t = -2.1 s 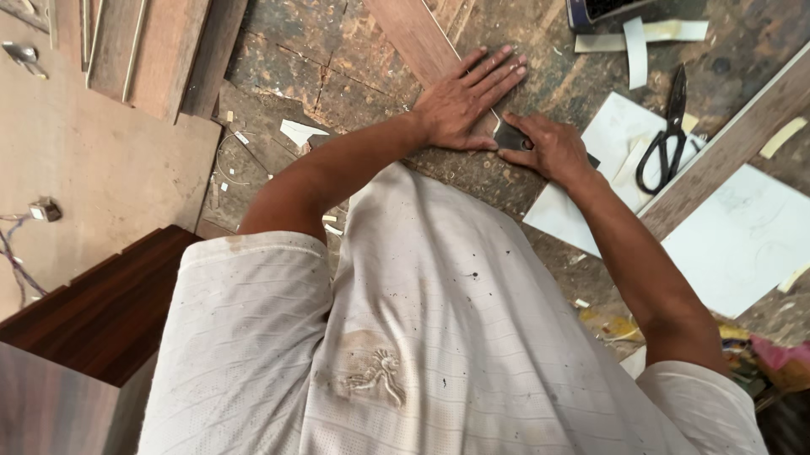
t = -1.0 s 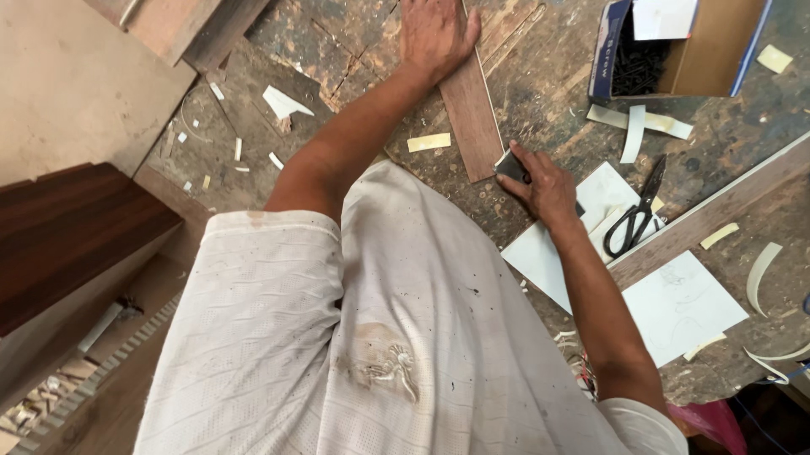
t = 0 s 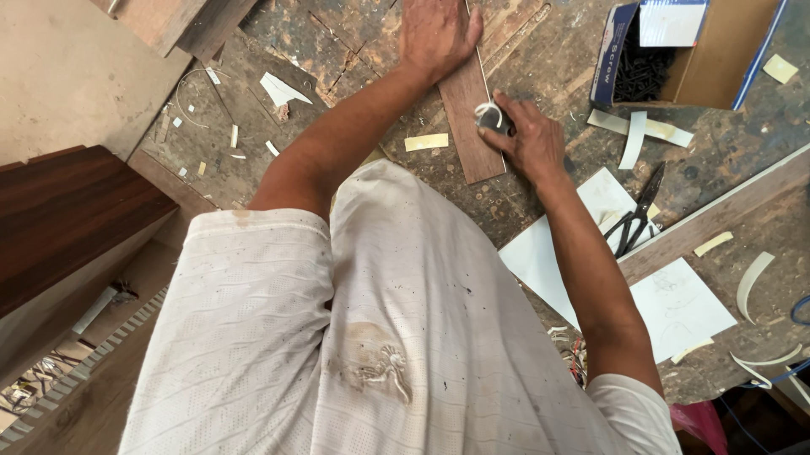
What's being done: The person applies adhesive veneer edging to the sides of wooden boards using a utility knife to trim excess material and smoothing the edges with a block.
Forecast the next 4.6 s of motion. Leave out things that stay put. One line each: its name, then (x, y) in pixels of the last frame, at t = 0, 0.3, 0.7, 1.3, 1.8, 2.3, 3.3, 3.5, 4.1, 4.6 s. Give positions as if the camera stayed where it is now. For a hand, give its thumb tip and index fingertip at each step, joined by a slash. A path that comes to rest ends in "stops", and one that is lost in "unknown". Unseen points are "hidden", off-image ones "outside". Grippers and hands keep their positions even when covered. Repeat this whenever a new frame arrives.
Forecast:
wooden board with white edging: (457, 63) (459, 65) (462, 65) (459, 48) (464, 33) (466, 37) (464, 19) (464, 12) (465, 23) (478, 5)
flat metal trimming blade: (513, 133) (505, 98) (504, 108) (492, 105) (493, 91) (500, 51) outside outside outside hidden
left hand: (477, 15)/outside (478, 17)/outside (487, 25)/outside (449, 85)/(428, 34) (475, 124)/(444, 64) (476, 125)/(447, 63) (476, 119)/(446, 58) (474, 118)/(444, 56) (474, 125)/(448, 66) (474, 130)/(449, 69)
right hand: (481, 138)/(496, 96) (475, 100)/(489, 60) (477, 114)/(496, 69) (469, 109)/(493, 71) (467, 93)/(490, 53) (476, 49)/(499, 9) outside outside outside outside

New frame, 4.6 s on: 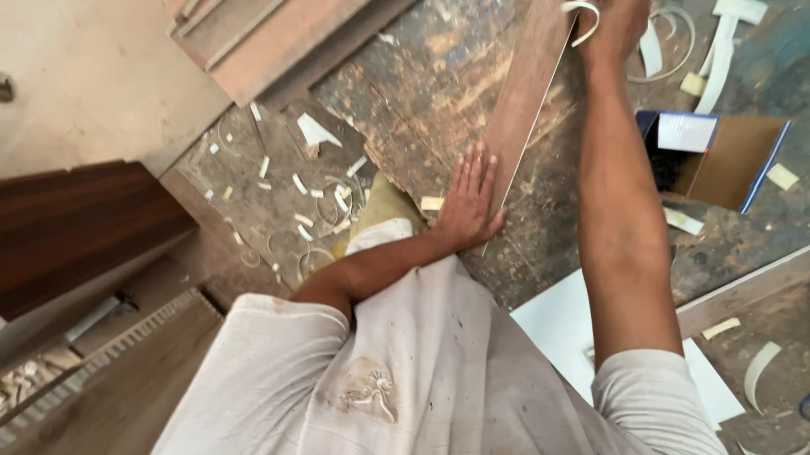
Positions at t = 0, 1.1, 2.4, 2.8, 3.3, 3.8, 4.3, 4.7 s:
wooden board with white edging: (521, 107) (561, 238) (584, 345) stops
wooden board with white edging: (294, 40) (294, 40) outside outside outside (185, 32) (120, 28) (209, 57)
flat metal trimming blade: hidden hidden (582, 91) (580, 74) (495, 92) outside (332, 130) (462, 83)
thin looped edging trimming: (662, 45) (662, 45) (662, 45) (662, 45) (662, 45) (662, 45) (333, 113) hidden
short white edging offcut: (651, 51) (651, 51) (651, 51) (651, 51) (651, 51) (651, 51) (324, 103) (411, 149)
left hand: (501, 207)/(488, 153) (480, 230)/(480, 189) (324, 12)/outside (317, 10)/outside (331, 79)/(296, 15) (225, 124)/(171, 82) (188, 121)/(127, 88) (233, 142)/(176, 100)
right hand: outside (532, 284)/(537, 270) (563, 193)/(581, 180) (544, 106)/(595, 89) (514, 113)/(515, 113) outside (352, 132)/(344, 125) (460, 124)/(465, 112)

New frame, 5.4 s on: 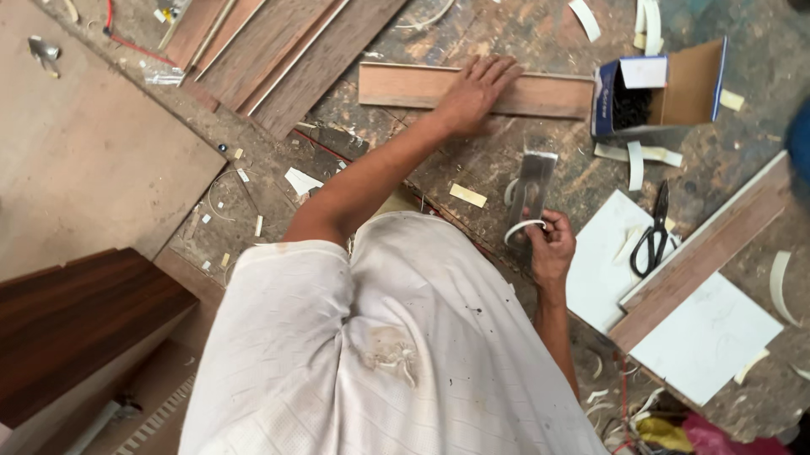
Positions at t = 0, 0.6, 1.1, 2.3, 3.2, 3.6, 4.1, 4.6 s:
wooden board with white edging: (475, 91) (453, 102) (453, 102) (467, 134) (458, 137) (454, 146) (458, 151) (462, 155)
flat metal trimming blade: (532, 196) (553, 173) (518, 212) (502, 260) (492, 257) stops
short white edging offcut: (524, 226) (473, 204) hidden hidden hidden hidden hidden hidden
left hand: (498, 127)/(516, 70) (429, 222)/(433, 210) (321, 192)/(308, 162) (458, 209)/(501, 174) (487, 244)/(518, 208) (485, 244)/(515, 210) stops
right hand: (529, 223)/(536, 213) (528, 210)/(548, 193) (515, 223)/(523, 211) (488, 267)/(514, 252) (470, 262)/(503, 241) (469, 261)/(500, 238) (467, 260)/(496, 235) (469, 263)/(486, 233)

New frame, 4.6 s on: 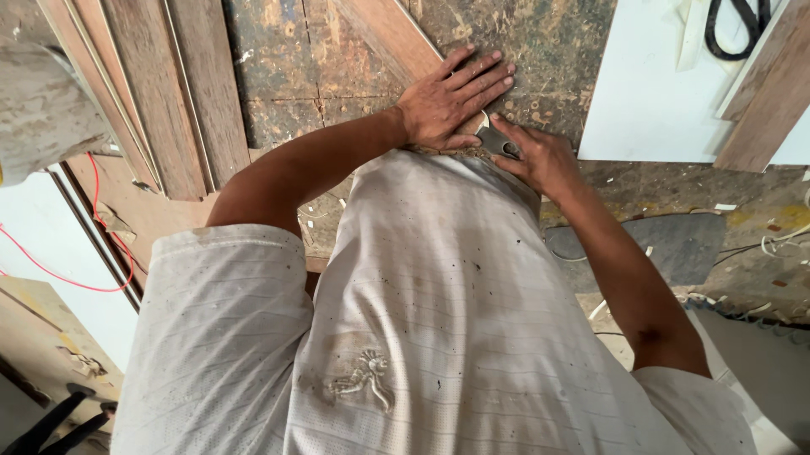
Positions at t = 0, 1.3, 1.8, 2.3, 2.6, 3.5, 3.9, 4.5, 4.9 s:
wooden board with white edging: (405, 48) (431, 12) (432, 15) outside outside outside outside outside outside
flat metal trimming blade: (506, 147) (519, 100) (495, 42) outside outside outside outside outside outside
left hand: (482, 146)/(509, 78) outside outside outside outside (471, 60)/(477, 41) (468, 63)/(466, 50) (467, 48)/(472, 38) outside
right hand: (492, 162)/(492, 118) (495, 117)/(484, 73) (467, 66)/(459, 20) (440, 5)/outside outside outside outside outside outside

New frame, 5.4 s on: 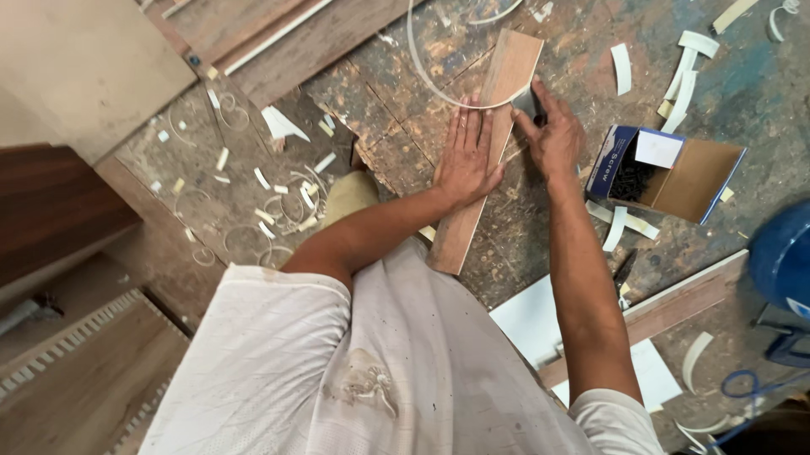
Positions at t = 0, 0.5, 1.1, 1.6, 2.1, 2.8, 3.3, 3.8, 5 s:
wooden board with white edging: (483, 154) (486, 152) (480, 145) (3, 157) (415, 94) (503, 161) (498, 171) stops
flat metal trimming blade: (537, 114) outside (536, 254) (527, 257) (531, 260) (537, 266) (535, 264) (535, 262) (507, 295)
long white edging strip: (428, 82) (428, 82) (428, 82) outside (486, 14) (486, 14) (507, 11) (484, 165) hidden
left hand: (503, 167)/(484, 107) (503, 164)/(484, 106) (509, 144)/(477, 74) (72, 114)/outside (425, 74)/(408, 49) (486, 189)/(507, 190) (469, 8)/outside (417, 204)/(427, 179) (462, 242)/(477, 223)
right hand: (513, 116)/(538, 79) outside (535, 236)/(557, 217) (531, 240)/(551, 220) (536, 239)/(558, 221) (550, 247)/(570, 228) (545, 246)/(566, 228) (544, 244)/(564, 225) (494, 289)/(525, 278)

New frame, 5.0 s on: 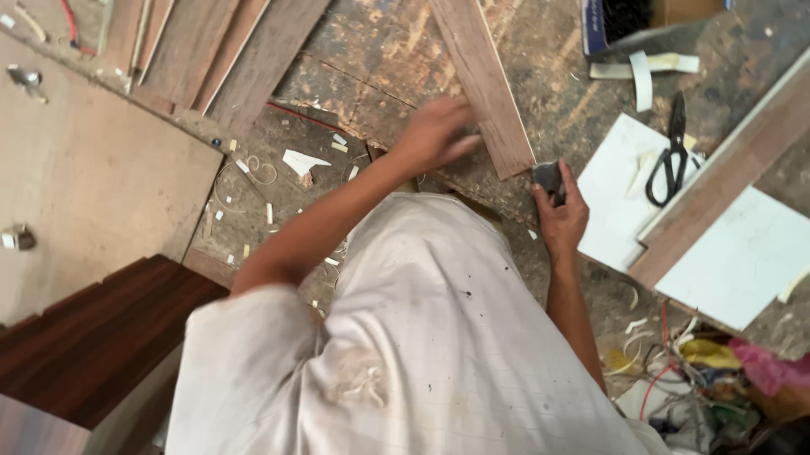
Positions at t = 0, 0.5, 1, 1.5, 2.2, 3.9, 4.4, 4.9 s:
wooden board with white edging: (478, 73) (486, 77) (484, 77) (487, 78) (486, 78) hidden (478, 105) (485, 89)
flat metal trimming blade: (551, 187) (538, 202) (529, 197) (533, 190) (549, 177) (537, 170) (520, 129) (517, 69)
left hand: (469, 146)/(475, 120) (515, 177)/(529, 146) (525, 184)/(550, 121) (521, 186)/(552, 121) (520, 177)/(549, 123) unknown
right hand: (534, 187)/(562, 161) (524, 197)/(555, 174) (511, 197)/(541, 170) (514, 195)/(534, 162) (520, 187)/(526, 153) (509, 174)/(517, 143) (493, 134)/(505, 99) (493, 81)/(502, 42)

